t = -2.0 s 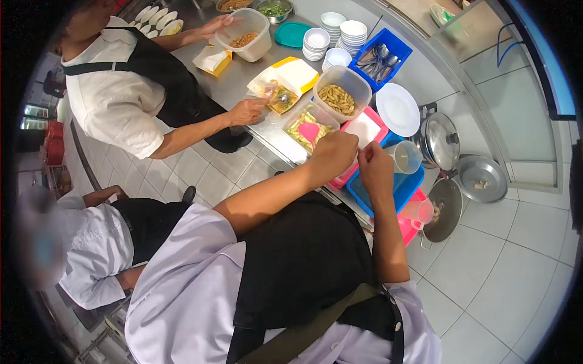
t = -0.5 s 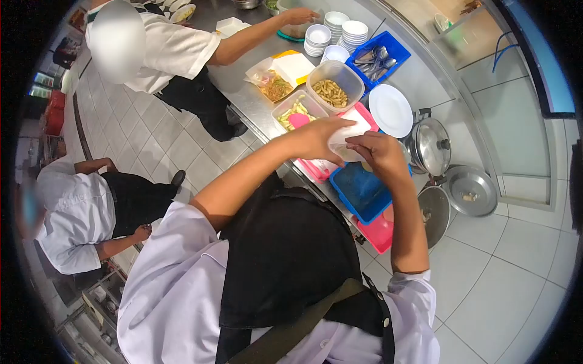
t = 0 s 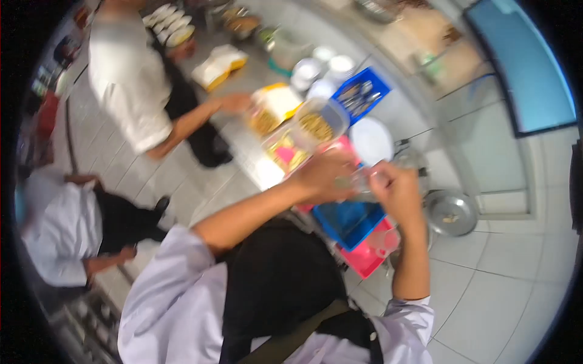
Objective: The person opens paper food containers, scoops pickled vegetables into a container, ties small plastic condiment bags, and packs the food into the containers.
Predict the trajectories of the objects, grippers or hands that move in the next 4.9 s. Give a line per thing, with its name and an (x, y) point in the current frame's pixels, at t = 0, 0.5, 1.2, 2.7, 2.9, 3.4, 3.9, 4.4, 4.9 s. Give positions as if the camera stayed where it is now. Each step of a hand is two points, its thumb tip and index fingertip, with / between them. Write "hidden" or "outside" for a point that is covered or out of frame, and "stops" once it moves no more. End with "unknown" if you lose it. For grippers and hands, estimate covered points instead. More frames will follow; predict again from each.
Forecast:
small clear plastic bag of broth: (355, 185) (354, 180) (375, 152) (382, 172) (396, 161) (456, 218) hidden hidden hidden
left hand: (351, 196)/(352, 180) (354, 174)/(356, 172) (385, 159)/(385, 153) (393, 162)/(395, 162) (407, 158)/(408, 156) (495, 203)/(488, 189) (556, 236)/(553, 163) (411, 153)/(410, 152) (355, 151)/(355, 148)
right hand: (369, 177)/(372, 178) (364, 177)/(370, 167) (401, 162)/(413, 173) (426, 170)/(428, 178) (440, 169)/(442, 174) (509, 224)/(517, 219) (528, 274)/(532, 269) (368, 107)/(363, 103) (343, 151)/(337, 145)

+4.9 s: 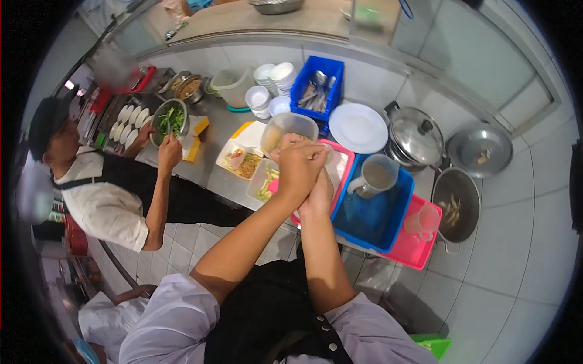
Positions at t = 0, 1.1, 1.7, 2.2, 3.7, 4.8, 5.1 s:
small clear plastic bag of broth: hidden (327, 187) (325, 187) (326, 196) (314, 202) (322, 194) (321, 195)
left hand: (325, 153)/(323, 150) (330, 184)/(329, 179) (325, 182)/(320, 180) (325, 196)/(325, 192) (318, 206)/(316, 199) (319, 187)/(321, 180) (318, 187)/(321, 178)
right hand: (317, 158)/(308, 157) (328, 195)/(332, 190) (324, 192)/(330, 186) (334, 193)/(335, 189) (326, 197)/(324, 192) (325, 189)/(329, 185) (327, 187)/(331, 181)

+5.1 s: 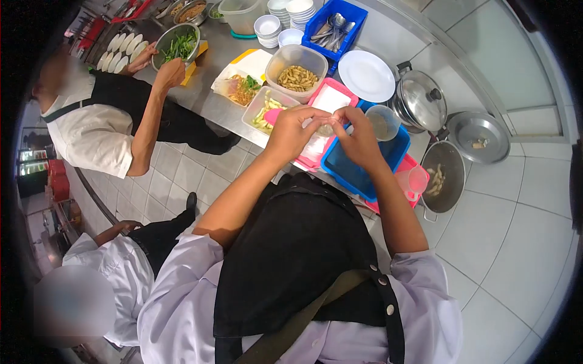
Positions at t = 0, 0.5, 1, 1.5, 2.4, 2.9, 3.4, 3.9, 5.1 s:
small clear plastic bag of broth: (325, 129) (327, 113) (339, 85) hidden hidden hidden hidden hidden (352, 127)
left hand: (323, 121)/(328, 113) (338, 118)/(335, 108) (341, 83)/(338, 80) (412, 59)/(402, 57) (329, 47)/(328, 50) (342, 96)/(338, 96) (341, 94)/(339, 94) (337, 96)/(334, 100) (360, 122)/(357, 116)
right hand: (332, 123)/(337, 118) (336, 114)/(337, 109) (379, 74)/(388, 80) (466, 37)/(464, 42) (306, 58)/(298, 59) (340, 99)/(346, 95) (347, 100)/(347, 96) (332, 105)/(341, 101) (371, 111)/(371, 112)

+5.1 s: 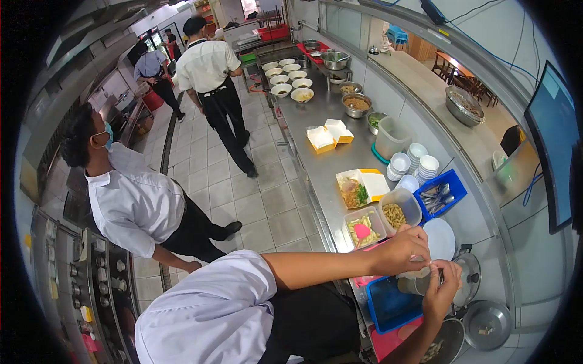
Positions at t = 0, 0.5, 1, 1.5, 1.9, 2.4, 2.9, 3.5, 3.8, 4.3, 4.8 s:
small clear plastic bag of broth: (419, 269) (415, 272) (415, 269) (416, 273) (405, 278) (406, 282) (410, 283) (413, 291) (396, 307) (330, 329) (269, 336)
left hand: (425, 269)/(426, 265) (417, 275)/(417, 271) (420, 271)/(423, 265) (417, 273)/(421, 268) (406, 277)/(410, 273) (407, 283)/(411, 279) (412, 280)/(416, 277) (413, 290)/(416, 287) (395, 305)/(403, 301) (316, 333)/(325, 338) (260, 333)/(262, 337)
right hand: (434, 266)/(434, 267) (427, 269)/(428, 271) (430, 270)/(432, 270) (426, 279)/(427, 274) (414, 282)/(415, 279) (411, 283)/(412, 278) (414, 283)/(418, 281) (416, 287)/(421, 285) (399, 307)/(406, 306) (325, 336)/(332, 339) (265, 339)/(267, 343)

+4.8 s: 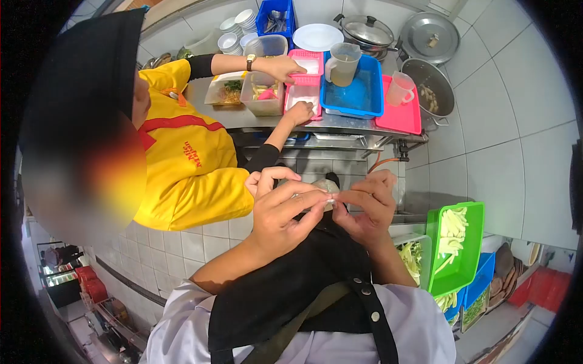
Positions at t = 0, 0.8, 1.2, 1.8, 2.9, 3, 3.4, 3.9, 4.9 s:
small clear plastic bag of broth: (328, 192) (339, 206) (339, 204) (338, 129) (314, 70) (311, 71) (315, 76) (316, 72) hidden
left hand: (320, 204)/(324, 197) (334, 215)/(337, 210) (334, 210)/(337, 204) (333, 128)/(330, 121) (313, 66)/(309, 64) (310, 66)/(306, 66) (309, 72)/(307, 71) (315, 76)/(314, 73) (311, 74)/(313, 71)
right hand: (333, 203)/(337, 197) (341, 216)/(347, 211) (342, 210)/(350, 205) (342, 133)/(345, 127) (316, 66)/(319, 63) (312, 68)/(314, 65) (313, 73)/(315, 73) (320, 75)/(317, 76) (319, 77)/(318, 77)

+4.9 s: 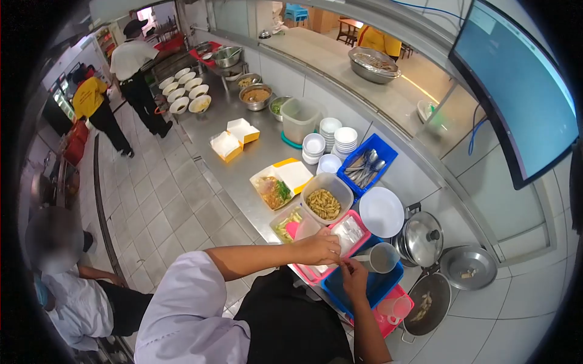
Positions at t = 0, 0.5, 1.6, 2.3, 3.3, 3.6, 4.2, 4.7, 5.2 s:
small clear plastic bag of broth: hidden hidden hidden hidden (341, 259) (347, 258) (351, 257) (337, 244) (303, 202)
left hand: (334, 264)/(338, 263) (341, 263)/(341, 260) (341, 260)/(340, 258) (344, 262)/(344, 261) (341, 267)/(342, 265) (345, 264)/(347, 262) (253, 180)/(250, 188) (268, 192)/(265, 192) (277, 190)/(277, 188)
right hand: (340, 265)/(340, 263) (345, 257)/(343, 258) (345, 260)/(348, 262) (347, 261)/(347, 268) (343, 268)/(343, 273) (347, 263)/(345, 270) (359, 259)/(360, 269) (355, 251)/(348, 265) (314, 201)/(313, 220)

